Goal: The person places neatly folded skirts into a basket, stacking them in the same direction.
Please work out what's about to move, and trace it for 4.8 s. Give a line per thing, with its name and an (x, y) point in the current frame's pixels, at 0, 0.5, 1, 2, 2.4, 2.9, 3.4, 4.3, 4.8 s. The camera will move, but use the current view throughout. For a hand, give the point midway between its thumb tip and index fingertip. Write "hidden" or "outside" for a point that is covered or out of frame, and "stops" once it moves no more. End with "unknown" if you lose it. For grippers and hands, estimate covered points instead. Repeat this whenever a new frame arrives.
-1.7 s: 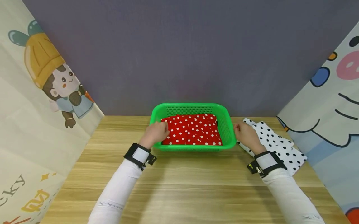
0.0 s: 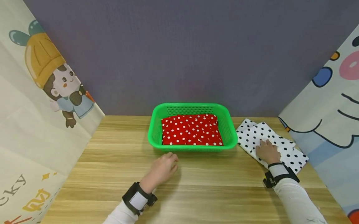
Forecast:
folded white skirt with black polka dots: (272, 148) (271, 152) (270, 159) (269, 173) (266, 180) (256, 185) (241, 185) (220, 185) (209, 184)
left hand: (178, 165) (183, 171) (185, 172) (192, 174) (198, 177) (205, 181) (215, 187) (197, 191) (184, 188)
right hand: (264, 145) (264, 150) (263, 156) (262, 171) (259, 177) (250, 182) (236, 183) (228, 180) (235, 178)

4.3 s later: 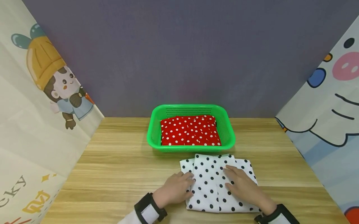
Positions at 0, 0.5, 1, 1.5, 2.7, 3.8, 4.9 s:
folded white skirt with black polka dots: (219, 184) (207, 183) (198, 182) (194, 181) stops
left hand: (196, 190) (183, 188) (175, 187) (170, 185) (166, 172) (168, 175) (167, 176)
right hand: (227, 179) (233, 177) (223, 178) (219, 178) (226, 170) (224, 172) (224, 174)

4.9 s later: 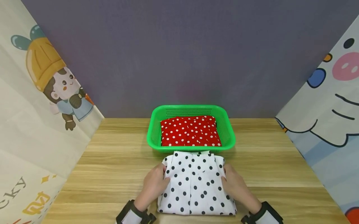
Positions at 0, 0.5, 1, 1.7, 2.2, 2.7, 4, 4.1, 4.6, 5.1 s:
folded white skirt with black polka dots: (195, 184) (195, 182) (195, 175) (194, 155) (193, 144) (193, 134) (192, 123) (193, 124) (193, 128) (193, 130)
left hand: (168, 177) (168, 176) (167, 171) (168, 151) (167, 137) (168, 127) (169, 118) (169, 119) (170, 121) (172, 121)
right hand: (225, 175) (226, 174) (226, 167) (223, 147) (222, 135) (220, 124) (217, 113) (217, 113) (217, 115) (216, 118)

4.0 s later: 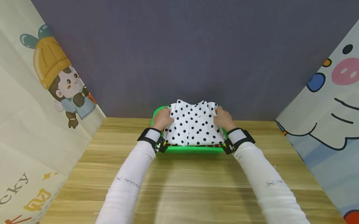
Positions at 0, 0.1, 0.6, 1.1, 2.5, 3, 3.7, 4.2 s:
folded white skirt with black polka dots: (194, 124) (194, 124) (194, 128) stops
left hand: (170, 118) (170, 119) (172, 121) (173, 121) (168, 126) (172, 128) (176, 135) (179, 142)
right hand: (218, 114) (218, 114) (218, 117) (217, 119) (216, 123) (216, 129) (214, 137) (213, 143)

